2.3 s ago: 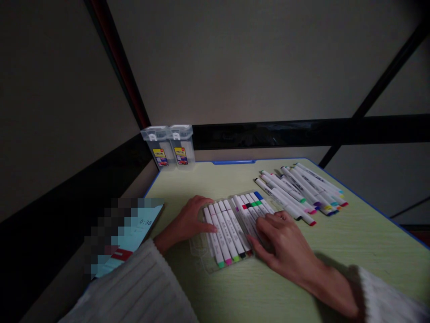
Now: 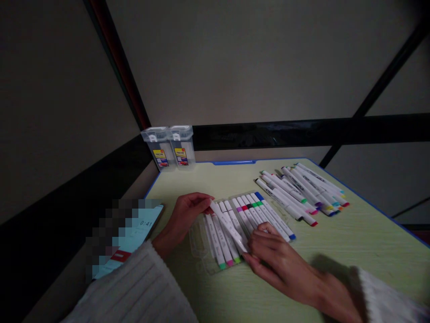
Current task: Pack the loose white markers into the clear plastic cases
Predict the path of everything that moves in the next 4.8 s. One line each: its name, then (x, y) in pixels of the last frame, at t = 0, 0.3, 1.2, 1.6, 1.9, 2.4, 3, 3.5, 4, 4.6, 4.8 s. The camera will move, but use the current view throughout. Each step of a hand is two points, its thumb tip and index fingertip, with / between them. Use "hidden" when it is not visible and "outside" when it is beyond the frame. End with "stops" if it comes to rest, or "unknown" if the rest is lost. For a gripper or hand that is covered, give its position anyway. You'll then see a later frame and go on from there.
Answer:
white marker with gray end: (228, 227) (220, 225) (208, 232) (211, 238) (210, 239) (209, 239) stops
left hand: (214, 201)/(214, 200) (208, 197)/(208, 196) (207, 200)/(208, 202) (210, 206)/(210, 207) (209, 207)/(210, 209) (205, 209)/(207, 211) (204, 218)/(204, 212) stops
right hand: (246, 253)/(252, 268) (248, 259)/(251, 273) (242, 273)/(229, 272) (238, 288)/(218, 275) (238, 292)/(212, 276) (237, 293)/(211, 277) (236, 292)/(211, 275) (237, 292)/(212, 275) (235, 301)/(212, 267) (238, 314)/(217, 264) (240, 315)/(222, 274)

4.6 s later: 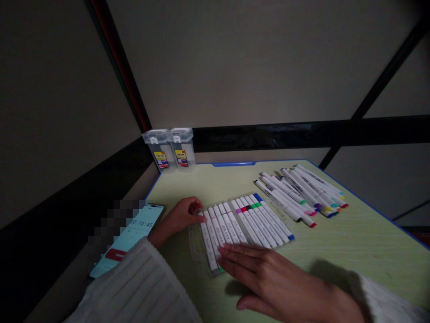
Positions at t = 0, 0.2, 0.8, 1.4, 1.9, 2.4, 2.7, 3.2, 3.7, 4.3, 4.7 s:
right hand: (237, 314)/(217, 265) (239, 315)/(221, 274) (238, 273)/(227, 240) (236, 286)/(220, 246) (237, 293)/(221, 248) (238, 272)/(222, 255) (238, 268)/(223, 255) (236, 266)/(227, 230) (237, 265)/(242, 217) (240, 263)/(243, 219) (241, 263)/(243, 220)

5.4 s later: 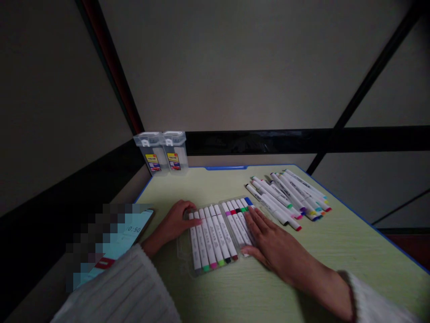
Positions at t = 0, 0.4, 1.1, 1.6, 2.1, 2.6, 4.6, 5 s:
flat clear hinged marker case: (229, 235) (229, 235) (226, 233) (217, 222) (212, 220) (213, 218) (220, 217) (226, 217)
left hand: (200, 221)/(196, 212) (200, 221)/(196, 213) (194, 204)/(192, 203) (180, 187)/(181, 183) (178, 185)/(187, 180) (175, 189)/(181, 181) (206, 224)/(212, 200) (214, 232)/(216, 201)
right hand: (240, 251)/(245, 216) (245, 262)/(245, 220) (242, 261)/(243, 218) (241, 251)/(239, 218) (238, 250)/(235, 227) (252, 220)/(252, 210) (232, 243)/(229, 205) (230, 256)/(230, 208)

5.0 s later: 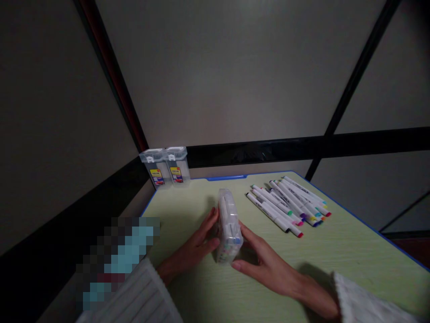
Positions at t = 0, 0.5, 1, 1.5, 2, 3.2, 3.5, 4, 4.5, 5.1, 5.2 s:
flat clear hinged marker case: (228, 227) (233, 226) (233, 230) (228, 222) (225, 223) (230, 217) (229, 216) (227, 217) stops
left hand: (218, 242)/(219, 212) (229, 257)/(222, 213) (216, 234)/(200, 198) (210, 227)/(203, 211) (207, 231)/(204, 216) (208, 225)/(213, 211) (207, 224)/(212, 213) (206, 221)/(210, 216) stops
right hand: (234, 266)/(232, 217) (233, 256)/(228, 223) (248, 245)/(240, 230) (250, 235)/(246, 219) (247, 233)/(243, 218) (255, 217)/(247, 213) (254, 218)/(248, 214) (251, 219)/(244, 216) stops

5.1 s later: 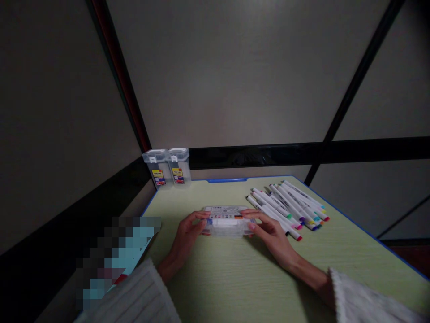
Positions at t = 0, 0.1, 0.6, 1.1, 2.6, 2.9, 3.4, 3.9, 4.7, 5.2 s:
left hand: (208, 220)/(209, 220) (208, 219)/(209, 218) (205, 216)/(210, 215) (204, 217)/(207, 208) (214, 233)/(214, 220) (213, 229)/(212, 219) (209, 225)/(210, 220) (210, 226)/(202, 210) (209, 225)/(204, 209) (207, 223)/(202, 209)
right hand: (250, 223)/(243, 219) (249, 223)/(243, 219) (249, 223)/(242, 217) (252, 224)/(244, 211) (250, 215)/(245, 210) (246, 221)/(243, 209) (244, 225)/(243, 210) (242, 228)/(238, 213) stops

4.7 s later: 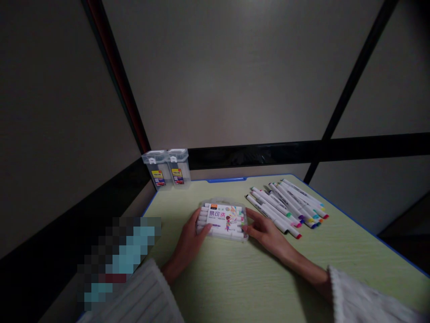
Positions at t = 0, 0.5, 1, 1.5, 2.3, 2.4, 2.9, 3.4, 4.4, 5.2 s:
flat clear hinged marker case: (222, 220) (221, 219) (217, 219) (213, 218) (185, 205) (183, 205) (174, 205) (169, 204) (162, 205) (164, 203)
left hand: (209, 224)/(204, 208) (207, 223)/(203, 209) (215, 233)/(217, 213) (228, 248)/(232, 226) (200, 220)/(199, 208) (198, 220)/(197, 207) (192, 217)/(189, 206) (187, 214)/(183, 204) (183, 211)/(178, 204) (165, 173)/(152, 162)
right hand: (243, 227)/(239, 209) (243, 224)/(239, 211) (241, 229)/(236, 214) (240, 231)/(236, 215) (240, 234)/(236, 217) stops

